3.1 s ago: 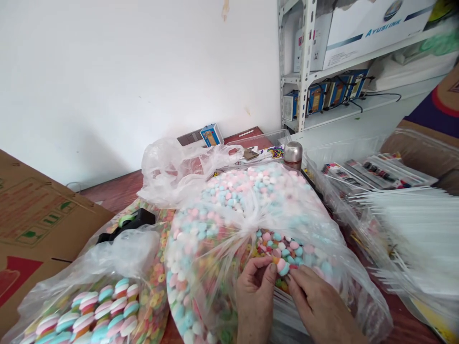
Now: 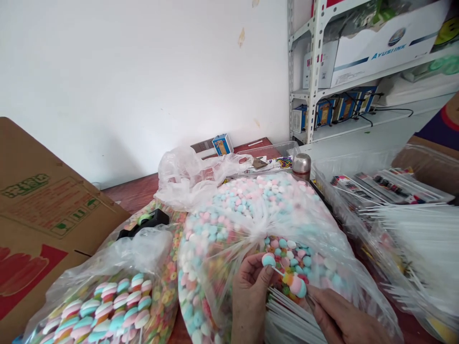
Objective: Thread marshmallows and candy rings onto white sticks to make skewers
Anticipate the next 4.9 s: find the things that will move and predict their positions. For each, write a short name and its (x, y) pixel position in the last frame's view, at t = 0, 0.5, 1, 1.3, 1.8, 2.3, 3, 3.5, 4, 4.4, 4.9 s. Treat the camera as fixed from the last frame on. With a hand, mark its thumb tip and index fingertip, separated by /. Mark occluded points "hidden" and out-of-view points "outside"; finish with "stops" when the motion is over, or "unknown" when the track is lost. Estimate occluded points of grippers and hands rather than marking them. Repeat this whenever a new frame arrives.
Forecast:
white stick skewer with pink and blue marshmallows: (296, 286) (296, 285) (296, 284) (296, 284) (292, 274) (279, 292) (308, 267) (286, 257) (305, 251) (282, 254) (272, 257)
blue and pink marshmallow: (268, 260) (270, 263) (277, 265) (279, 267) (282, 262) (268, 278) (297, 257) (276, 248) (295, 239) (273, 246) (263, 248)
left hand: (273, 265)/(270, 259) (277, 269)/(271, 262) (281, 273)/(277, 264) (283, 275)/(280, 263) (278, 270)/(277, 259) (265, 254)/(274, 264) (272, 259)/(275, 254) (275, 272)/(280, 274) (270, 265)/(265, 258) (263, 269)/(261, 261) (258, 269)/(257, 263)

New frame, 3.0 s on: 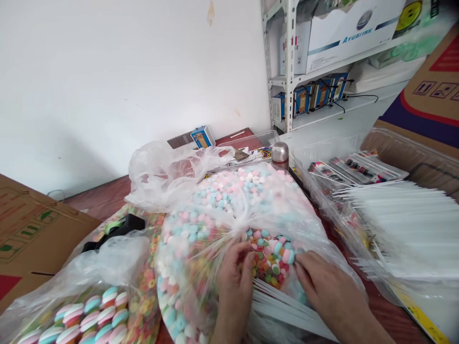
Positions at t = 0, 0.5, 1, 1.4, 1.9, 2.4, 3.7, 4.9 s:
white stick skewer with pink and blue marshmallows: (286, 255) (266, 249) (283, 240) (263, 245) (254, 250) (264, 265) hidden (265, 289)
blue and pink marshmallow: (276, 247) (256, 241) (274, 230) (254, 239) (244, 242) (254, 253) hidden (261, 282)
orange candy ring: hidden hidden hidden (239, 264) (236, 261) (249, 280) (241, 298) hidden
left hand: (251, 254)/(254, 248) (256, 265)/(261, 267) (248, 261)/(244, 254) (242, 266)/(241, 257) (237, 266)/(237, 260) (246, 285)/(248, 273) (246, 307)/(238, 294) unknown
right hand: (296, 266)/(293, 272) (272, 265)/(264, 264) (279, 259)/(276, 263) (271, 260)/(265, 255) (259, 266)/(256, 267) (256, 284)/(254, 278) unknown

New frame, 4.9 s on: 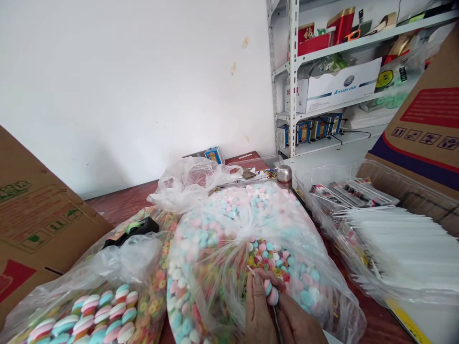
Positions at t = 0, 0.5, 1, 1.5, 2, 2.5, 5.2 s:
white stick skewer with pink and blue marshmallows: (271, 293) (265, 237) (284, 260) (289, 259) (285, 264) (283, 285) hidden
blue and pink marshmallow: (267, 287) (262, 235) (278, 254) (285, 252) (281, 257) (277, 277) hidden
blue marshmallow: hidden hidden hidden (278, 271) (262, 259) (256, 254) hidden
orange candy ring: hidden (257, 233) (273, 249) (280, 247) (275, 250) (271, 270) hidden
right hand: (276, 307)/(263, 289) (274, 246)/(264, 242) (283, 273)/(278, 266) (282, 272)/(275, 262) (291, 284)/(285, 288) (294, 307)/(294, 323) (298, 305)/(292, 311)

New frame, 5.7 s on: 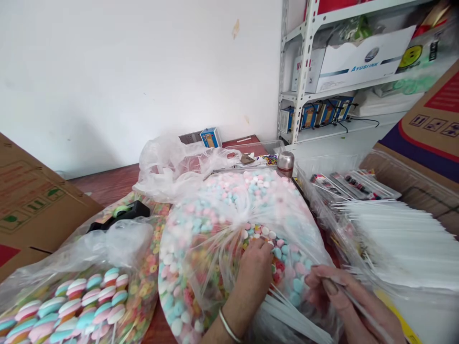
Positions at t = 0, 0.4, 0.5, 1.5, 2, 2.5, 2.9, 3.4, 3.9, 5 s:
white stick skewer with white and blue marshmallows: (351, 300) (291, 270) (284, 267) (269, 293) (265, 279) (265, 277) (264, 275) (264, 277) (287, 264) (277, 270)
blue and white marshmallow: hidden (259, 247) (252, 248) (253, 269) (247, 261) (242, 254) (247, 256) (252, 258) (282, 261) (274, 269)
left hand: (269, 254)/(276, 256) (264, 249)/(261, 248) (257, 247)/(252, 244) (247, 261)/(253, 250) (252, 263)/(251, 249) (246, 259)/(243, 249) (252, 262)/(248, 252) (255, 266)/(254, 257) (245, 262)/(252, 251) (251, 263)/(256, 264)

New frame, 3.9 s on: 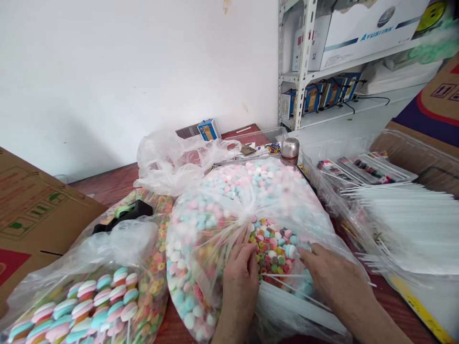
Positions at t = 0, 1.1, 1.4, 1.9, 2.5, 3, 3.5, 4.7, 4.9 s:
white stick skewer with white and blue marshmallows: (296, 254) (286, 262) (285, 261) (282, 260) (278, 249) (274, 239) (282, 235) (284, 228) (285, 237)
blue and white marshmallow: (290, 251) (283, 261) (283, 260) (280, 258) (275, 247) (271, 238) (279, 232) (281, 227) (282, 235)
left hand: (253, 256)/(259, 245) (259, 256)/(264, 256) (259, 255)/(265, 257) (272, 252)/(269, 253) (267, 239)/(267, 237) (255, 237)/(251, 230) (257, 252)/(264, 255) (270, 234)/(275, 231) (272, 241)/(277, 240)
right hand: (315, 262)/(299, 256) (303, 265)/(293, 270) (301, 264)/(295, 270) (293, 266)/(285, 268) (292, 263)/(279, 264) (278, 252)/(274, 258) (287, 245)/(282, 247) (294, 233)/(287, 237) (290, 244)/(287, 246)

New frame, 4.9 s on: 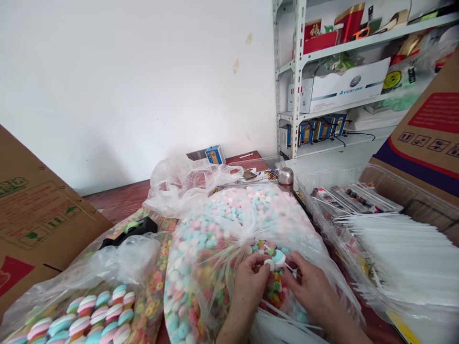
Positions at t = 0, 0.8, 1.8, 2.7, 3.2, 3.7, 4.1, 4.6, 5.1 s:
white stick skewer with white and blue marshmallows: (283, 261) (285, 270) (279, 280) (269, 274) (269, 292) (269, 269) (285, 281) (275, 271) (279, 275)
blue and white marshmallow: (279, 258) (284, 268) (279, 280) (270, 276) (270, 273) (269, 271) (287, 282) (276, 272) (281, 277)
pink and white marshmallow: (269, 265) (272, 267) (263, 260) (258, 260) (259, 260) (259, 260) (276, 276) (267, 266) (268, 266)
left hand: (270, 263)/(275, 264) (279, 273)/(275, 259) (266, 266)/(265, 257) (249, 254)/(256, 248) (259, 258)/(263, 271) (250, 254)/(256, 251) (246, 262)/(252, 260) (253, 261)/(259, 260) (257, 255)/(256, 260)
right hand: (287, 268)/(284, 270) (282, 277)/(278, 270) (291, 304)/(279, 288) (277, 284)/(273, 296) (281, 315)/(270, 313) (283, 282)/(274, 283) (313, 293)/(300, 296) (292, 281)/(285, 286) (293, 288)/(286, 290)

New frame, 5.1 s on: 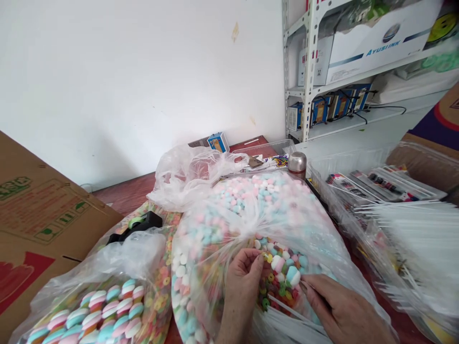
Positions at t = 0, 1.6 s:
white stick skewer with white and blue marshmallows: (290, 274) (268, 282)
blue and white marshmallow: (293, 276) (270, 285)
pink and white marshmallow: (278, 264) (263, 273)
right hand: (308, 290)/(299, 290) (278, 294)/(270, 298)

